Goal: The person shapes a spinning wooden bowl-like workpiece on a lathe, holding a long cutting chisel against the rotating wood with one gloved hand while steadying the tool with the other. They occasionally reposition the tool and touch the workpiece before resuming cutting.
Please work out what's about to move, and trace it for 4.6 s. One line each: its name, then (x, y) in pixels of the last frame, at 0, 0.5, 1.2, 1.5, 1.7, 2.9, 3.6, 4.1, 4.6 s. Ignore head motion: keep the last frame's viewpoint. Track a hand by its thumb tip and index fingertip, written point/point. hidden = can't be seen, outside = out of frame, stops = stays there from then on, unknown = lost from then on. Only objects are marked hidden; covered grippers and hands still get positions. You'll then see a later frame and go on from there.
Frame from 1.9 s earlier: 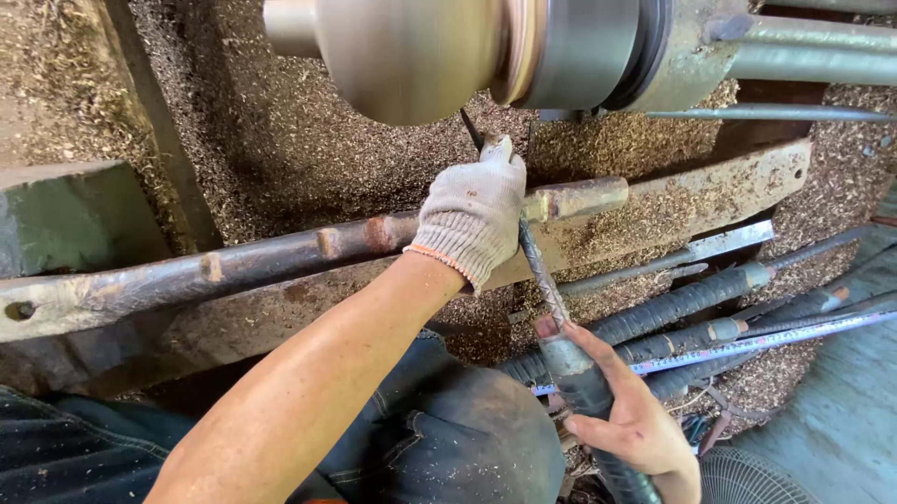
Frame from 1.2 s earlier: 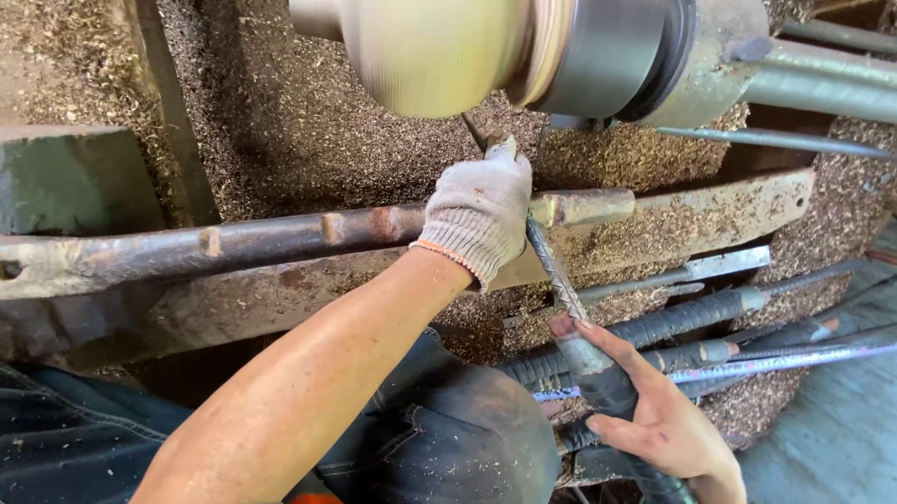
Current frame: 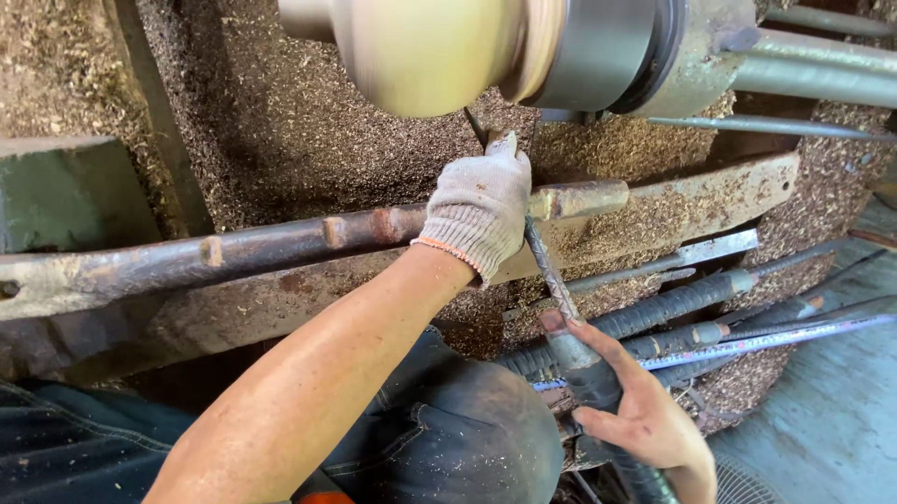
long chisel with black-wrapped wooden handle: (583, 364) (599, 348) (565, 368) (556, 369) (551, 368) (543, 372) (552, 405) (663, 499) (704, 451)
left hand: (508, 197)/(509, 175) (506, 201)/(499, 182) (507, 178)/(502, 166) (502, 200)/(505, 177) (507, 207)/(511, 181) (502, 209)/(509, 186) (518, 224)/(544, 196) (465, 74)/outside (462, 106)/outside
right hand: (575, 417)/(577, 328) (610, 410)/(594, 319) (554, 421)/(561, 334) (545, 417)/(553, 336) (541, 413)/(549, 335) (528, 416)/(538, 334) (531, 449)/(531, 354) (728, 451)/(748, 412) (762, 458)/(737, 424)

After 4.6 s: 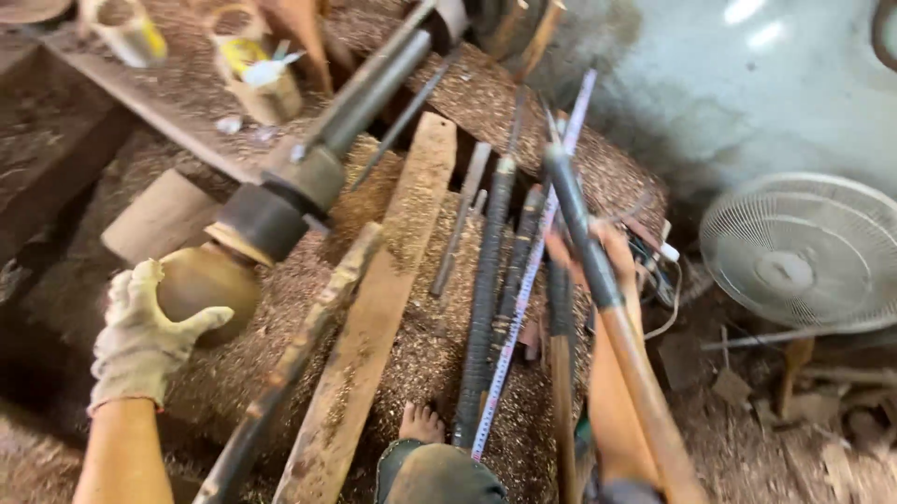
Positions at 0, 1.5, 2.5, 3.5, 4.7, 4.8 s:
long chisel with black-wrapped wooden handle: (596, 273) (510, 220) stops
long chisel with metal collar and protruding wooden wedge: hidden (755, 253) (493, 322) (408, 324) stops
left hand: (225, 318)/(146, 260) (205, 312)/(118, 286) (232, 271)/(166, 224) (321, 296)/(315, 285) stops
right hand: (607, 239)/(581, 239) (734, 371)/(703, 372) (528, 353)/(496, 306) (465, 361)/(435, 313) (458, 365)/(425, 319) (457, 365)/(424, 318)

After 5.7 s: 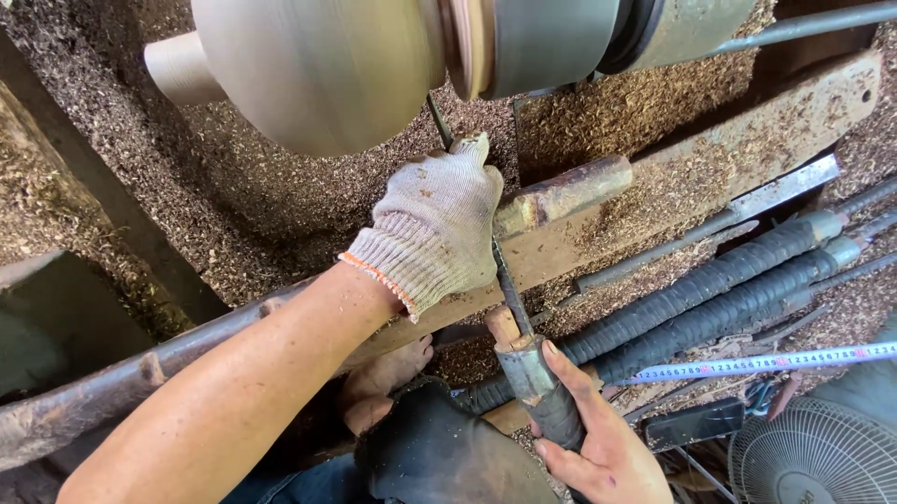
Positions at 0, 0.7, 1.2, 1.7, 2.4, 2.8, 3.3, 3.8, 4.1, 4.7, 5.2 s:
long chisel with metal collar and protruding wooden wedge: (526, 367) (522, 366) (514, 367) (513, 365) (527, 366) (527, 365) (518, 369) (590, 357) (597, 341) (569, 354) (553, 357)
left hand: (478, 249)/(471, 210) (476, 247)/(472, 211) (476, 245)/(475, 207) (477, 250)/(478, 211) (474, 250)/(471, 213) (477, 253)/(475, 212) (472, 251)/(477, 206) (477, 214)/(479, 199) (480, 226)/(471, 189) (480, 228)/(477, 182) (481, 242)/(483, 181)
right hand: (542, 448)/(547, 352) (535, 446)/(543, 356) (523, 447)/(533, 358) (521, 445)/(533, 357) (538, 443)/(547, 353) (539, 441)/(549, 351) (525, 447)/(541, 353) (633, 450)/(608, 336) (657, 427)/(617, 319) (611, 440)/(595, 340) (578, 440)/(574, 351)

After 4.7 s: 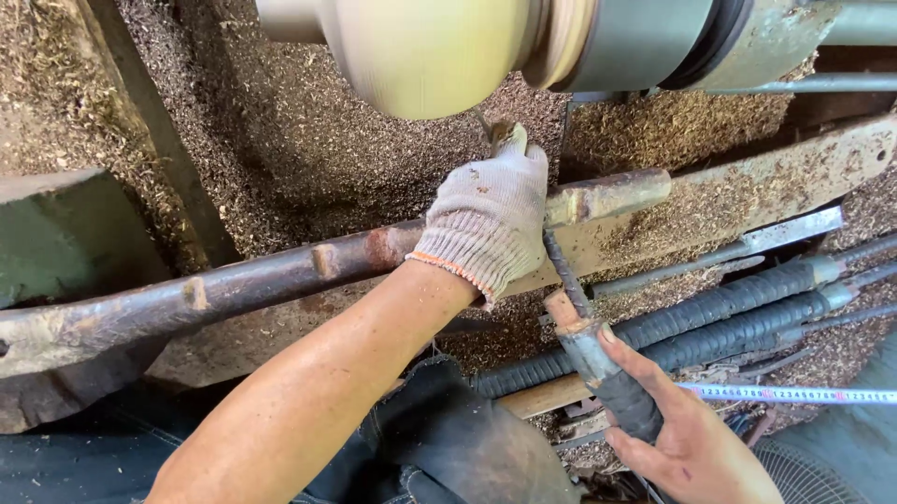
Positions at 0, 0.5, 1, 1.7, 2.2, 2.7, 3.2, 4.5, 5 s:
long chisel with metal collar and protruding wooden wedge: (589, 350) (572, 352) (560, 355) (621, 337) (612, 330) (616, 332) (605, 335) (593, 334) (608, 331)
left hand: (524, 218)/(527, 174) (523, 231)/(534, 174) (522, 210)/(541, 161) (548, 208)/(556, 164) (540, 205)/(549, 177) (547, 244)/(540, 212) (551, 239)/(542, 210) (552, 235)/(541, 201) (559, 250)/(542, 205)
right hand: (612, 440)/(607, 343) (579, 437)/(585, 352) (562, 438)/(574, 354) (649, 430)/(627, 342) (636, 421)/(628, 332) (637, 413)/(625, 324) (624, 412)/(614, 324) (607, 408)/(607, 327) (637, 410)/(626, 322)

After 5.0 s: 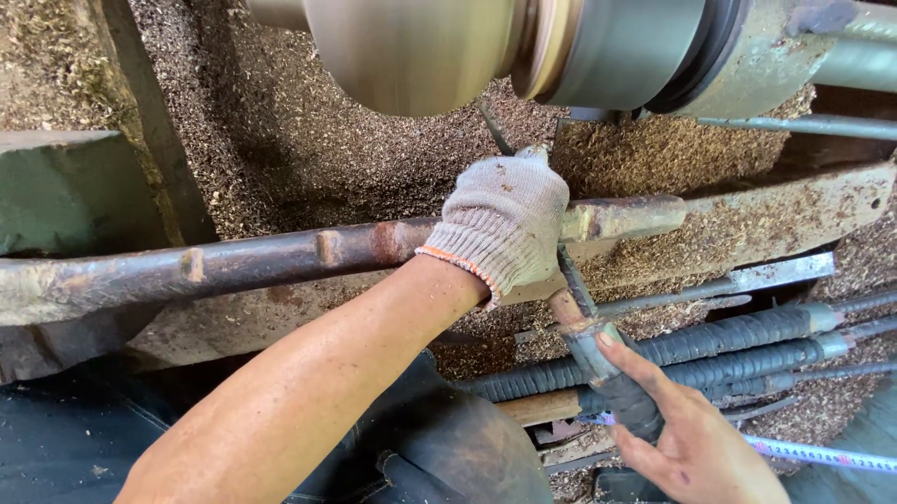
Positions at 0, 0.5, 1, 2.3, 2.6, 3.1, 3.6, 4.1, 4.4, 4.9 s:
long chisel with metal collar and protruding wooden wedge: (593, 349) (614, 394) (565, 371) (555, 368) (556, 368) (556, 368) (554, 368) (559, 367) (573, 366) (584, 365)
left hand: (550, 263)/(536, 219) (559, 222)/(536, 208) (515, 265)/(525, 223) (514, 259)/(519, 223) (515, 260)/(515, 219) (513, 256)/(516, 224) (515, 252)/(516, 222) (514, 261)/(510, 226) (516, 264)/(508, 235) (516, 259)/(509, 238)
right hand: (616, 431)/(611, 342) (650, 478)/(642, 394) (555, 472)/(581, 370) (538, 461)/(582, 377) (541, 461)/(582, 375) (540, 462)/(581, 375) (537, 459)/(580, 369) (542, 464)/(585, 368) (566, 474)/(597, 365) (587, 471)/(603, 355)

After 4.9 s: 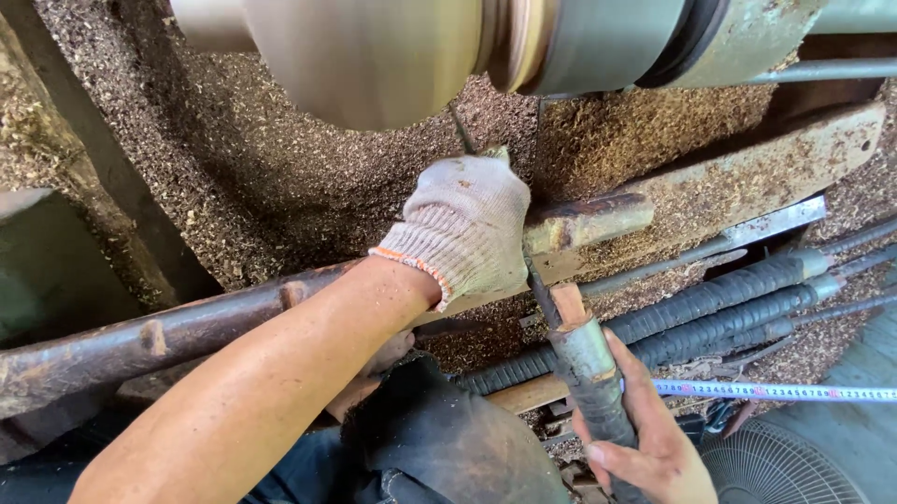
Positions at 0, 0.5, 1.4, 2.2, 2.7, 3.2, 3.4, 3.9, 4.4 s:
long chisel with metal collar and protruding wooden wedge: (583, 350) (560, 353) (601, 337) (563, 391) (572, 406) (567, 376) (560, 363) stops
left hand: (503, 250)/(495, 228) (501, 259)/(493, 225) (504, 252)/(498, 230) (500, 54)/outside (429, 96)/outside (514, 249)/(525, 215) (528, 262)/(528, 217) (535, 279)/(525, 221) (530, 269)/(532, 216)
right hand: (595, 453)/(604, 334) (555, 446)/(588, 341) (633, 439)/(615, 324) (577, 485)/(582, 399) (591, 499)/(601, 412) (571, 470)/(586, 348) (567, 455)/(577, 343) stops

